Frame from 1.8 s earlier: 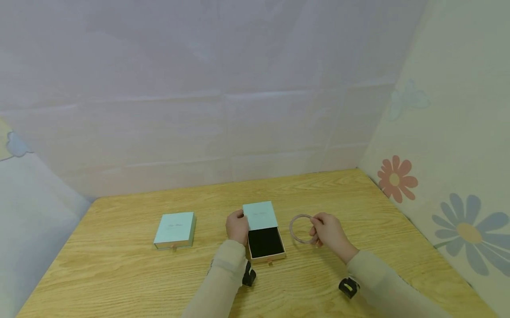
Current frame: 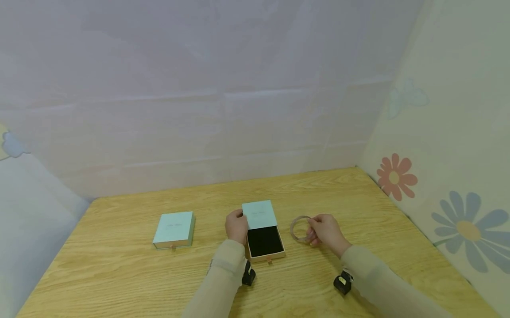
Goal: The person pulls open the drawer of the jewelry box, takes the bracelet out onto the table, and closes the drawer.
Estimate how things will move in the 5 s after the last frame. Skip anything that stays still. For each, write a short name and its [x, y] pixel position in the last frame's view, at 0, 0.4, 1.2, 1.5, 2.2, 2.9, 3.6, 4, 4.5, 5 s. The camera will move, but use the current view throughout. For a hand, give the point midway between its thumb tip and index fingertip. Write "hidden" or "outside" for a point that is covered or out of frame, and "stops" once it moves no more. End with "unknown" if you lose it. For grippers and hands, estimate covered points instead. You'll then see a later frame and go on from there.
right hand: [314, 225] [314, 225] [317, 228] [318, 229] [318, 230] [321, 229] [321, 228] [316, 232] [309, 240] [301, 244]

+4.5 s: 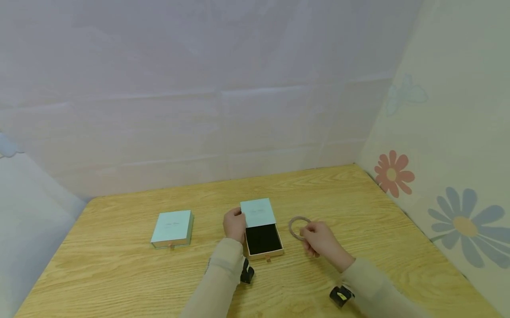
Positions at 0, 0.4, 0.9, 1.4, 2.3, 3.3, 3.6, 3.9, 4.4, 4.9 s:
right hand: [307, 237] [299, 242] [292, 246] [288, 253] [276, 268] [270, 266] stops

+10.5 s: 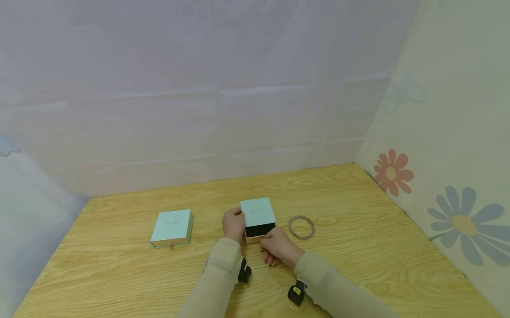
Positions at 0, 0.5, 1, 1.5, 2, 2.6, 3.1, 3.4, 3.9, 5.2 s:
right hand: [267, 253] [266, 251] [266, 251] [265, 249] [265, 247] [264, 246] [264, 245] [264, 244] [263, 243] [261, 239]

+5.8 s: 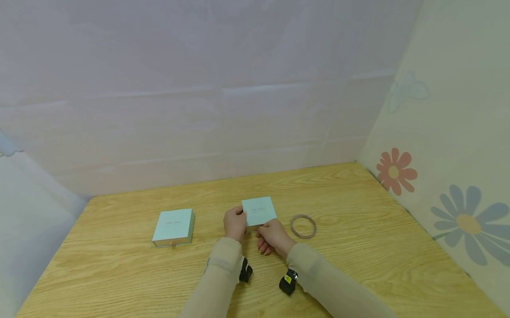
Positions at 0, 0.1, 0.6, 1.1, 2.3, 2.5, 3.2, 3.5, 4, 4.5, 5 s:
left hand: [249, 210] [248, 210] [249, 210] [249, 210] [221, 212] [215, 213] [194, 217] [186, 219] [172, 223] [159, 227] [153, 228]
right hand: [262, 237] [262, 237] [263, 237] [264, 237] [259, 244] [256, 246] [245, 250] [242, 250] [238, 252] [233, 256] [229, 257]

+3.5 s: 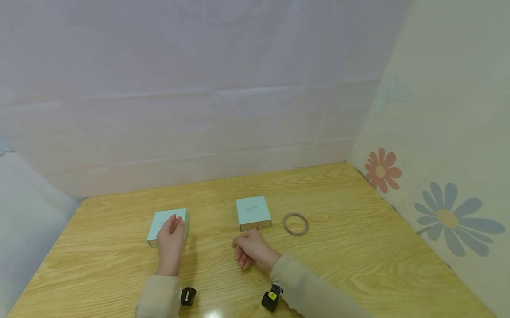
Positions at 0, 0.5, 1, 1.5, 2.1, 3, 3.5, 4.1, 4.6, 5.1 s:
left hand: [181, 218] [167, 222] [154, 226] [148, 228] [145, 226] [153, 222] [153, 224] stops
right hand: [236, 248] [232, 249] [228, 253] [223, 254] [219, 257] [208, 261] [202, 260] [194, 256] [190, 256] [183, 252]

